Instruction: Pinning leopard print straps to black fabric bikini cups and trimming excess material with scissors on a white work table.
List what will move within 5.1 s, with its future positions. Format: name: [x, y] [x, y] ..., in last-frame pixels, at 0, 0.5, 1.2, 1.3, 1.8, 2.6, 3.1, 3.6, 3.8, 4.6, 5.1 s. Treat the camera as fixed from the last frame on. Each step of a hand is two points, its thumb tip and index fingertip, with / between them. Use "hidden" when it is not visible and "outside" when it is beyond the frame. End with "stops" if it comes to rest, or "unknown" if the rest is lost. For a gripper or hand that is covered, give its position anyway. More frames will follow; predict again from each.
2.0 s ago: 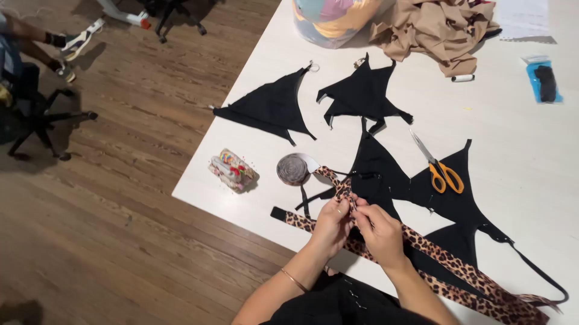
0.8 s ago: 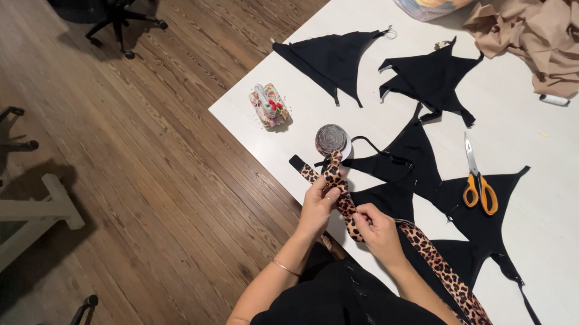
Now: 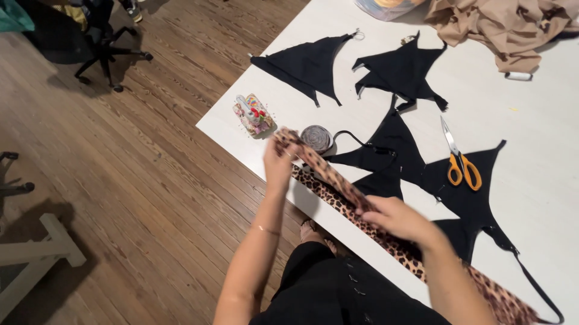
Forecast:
folded leopard print strap: [348, 191] [362, 189] [327, 176] [332, 170] [339, 165] [344, 169] [344, 168] [345, 167] [343, 168] [341, 162] [428, 177]
left hand: [298, 147]/[289, 137] [375, 202]/[381, 178] [399, 203]/[410, 171] [405, 195]/[412, 180] [408, 187]/[417, 184] [413, 188]/[417, 188] [411, 187]/[413, 187] [412, 187]/[410, 187] [408, 196]/[405, 183] [422, 191]/[416, 199] [371, 172]/[372, 182]
right hand: [362, 219]/[366, 219] [361, 201]/[360, 207] [395, 202]/[397, 195] [408, 191]/[410, 184] [431, 177]/[437, 189] [421, 183]/[429, 180] [415, 186]/[423, 182] [409, 184]/[416, 187] [410, 182]/[418, 178] [433, 184]/[444, 192] [511, 194]/[531, 204]

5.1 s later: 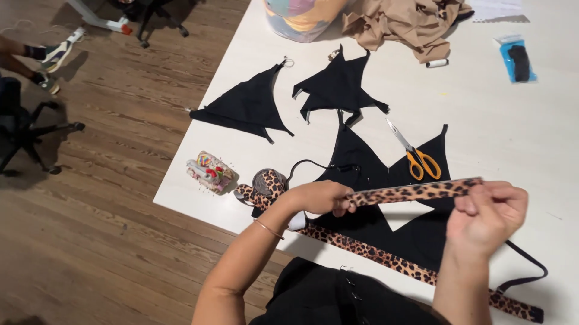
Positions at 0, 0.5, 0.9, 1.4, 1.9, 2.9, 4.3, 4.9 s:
folded leopard print strap: [398, 194] [384, 202] [376, 209] [329, 221] [351, 259] [366, 256] [338, 247] [368, 271]
left hand: [345, 203]/[349, 212] [323, 187]/[314, 193] [333, 210]/[331, 209] [317, 224]/[328, 219] [324, 227]/[338, 242] [297, 203]/[307, 203] [319, 226]/[321, 221] [332, 241]/[334, 237]
right hand: [474, 190]/[493, 198] [492, 235]/[506, 240] [334, 211]/[329, 184] [330, 208]/[326, 214] [366, 273]/[362, 277] [410, 282]/[403, 277] [349, 251]/[349, 244] [340, 242]/[335, 240]

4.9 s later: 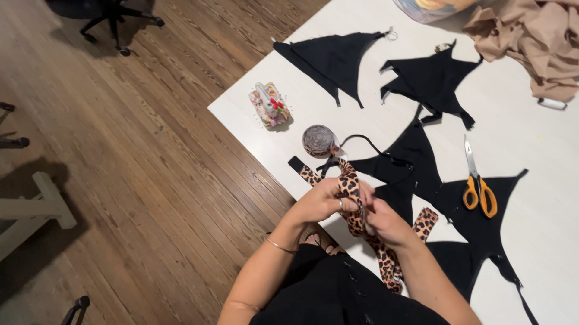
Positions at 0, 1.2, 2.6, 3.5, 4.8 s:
folded leopard print strap: [380, 251] [377, 251] [369, 264] [378, 248] [458, 184]
orange-handled scissors: [476, 182] [483, 183] [364, 210] [477, 147] [479, 164]
left hand: [364, 204]/[368, 202] [332, 201]/[332, 185] [322, 218]/[328, 189] [336, 177]/[337, 159] [359, 90]/[355, 89]
right hand: [360, 218]/[357, 214] [479, 200]/[483, 193] [389, 219]/[361, 205] [482, 165]/[488, 152] [537, 262]/[534, 250]

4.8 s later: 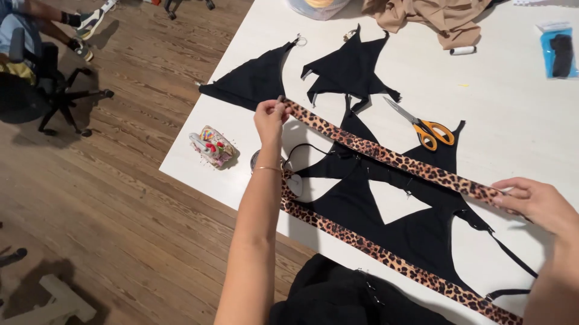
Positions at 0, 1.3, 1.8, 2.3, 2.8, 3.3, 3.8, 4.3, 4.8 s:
roll of leopard print elastic: [256, 162] [226, 139] [200, 145] [195, 141] [208, 143] [219, 148] [249, 159] [307, 202] [349, 231]
left hand: [282, 104]/[279, 103] [227, 157]/[207, 127] [183, 152]/[181, 143] [189, 151]/[187, 135] [201, 148]/[199, 131] [218, 156]/[211, 140] [242, 163]/[242, 141] [304, 201]/[307, 190] [352, 240]/[350, 215]
right hand: [494, 201]/[490, 190] [224, 151]/[235, 127] [280, 136]/[263, 116] [210, 165]/[219, 121] [209, 152]/[206, 138] [217, 150]/[213, 143] [250, 166]/[254, 151] [315, 203]/[304, 197] [344, 231]/[351, 221]

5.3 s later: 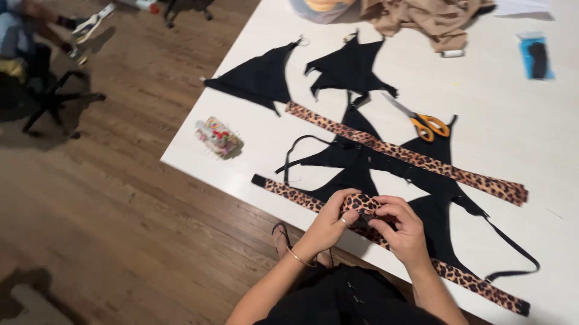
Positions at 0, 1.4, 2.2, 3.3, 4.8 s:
roll of leopard print elastic: [361, 210] [407, 221] [397, 203] [332, 192] [212, 158]
left hand: [362, 210]/[360, 189] [401, 221]/[411, 209] [389, 202]/[395, 193] [327, 198]/[332, 187] [207, 155]/[218, 150]
right hand: [369, 221]/[375, 213] [451, 216]/[465, 207] [561, 219]/[556, 217] [346, 167]/[346, 179] [202, 132]/[202, 143]

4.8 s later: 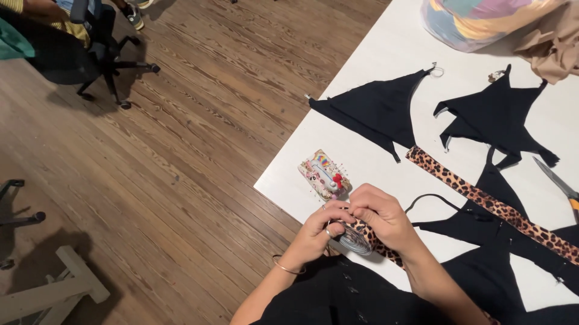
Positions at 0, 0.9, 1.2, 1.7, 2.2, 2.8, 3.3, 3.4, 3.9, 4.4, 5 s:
roll of leopard print elastic: [356, 237] [354, 238] [344, 243] [336, 242] [336, 245] [333, 246] [339, 244] [338, 244] [270, 205] [294, 199] [286, 198]
colorful sewing-machine pincushion: [326, 177] [326, 177] [326, 177] [326, 177] [326, 177] [326, 177] [326, 177] [326, 177] [326, 177] [321, 167] [322, 164]
left hand: [345, 227]/[354, 220] [342, 224]/[351, 218] [330, 228]/[341, 222] [322, 226]/[333, 219] [323, 228]/[332, 221] [319, 230]/[329, 220] [325, 225]/[331, 219] [326, 226]/[330, 219] [261, 208]/[255, 196] [292, 201]/[277, 189] [285, 201]/[274, 191]
right hand: [354, 207]/[347, 216] [366, 205]/[356, 212] [345, 210]/[343, 217] [338, 214]/[331, 218] [339, 218]/[332, 224] [339, 221]/[329, 223] [355, 221]/[338, 224] [358, 223]/[338, 226] [320, 213]/[333, 171] [321, 196]/[340, 153] [324, 191]/[343, 153]

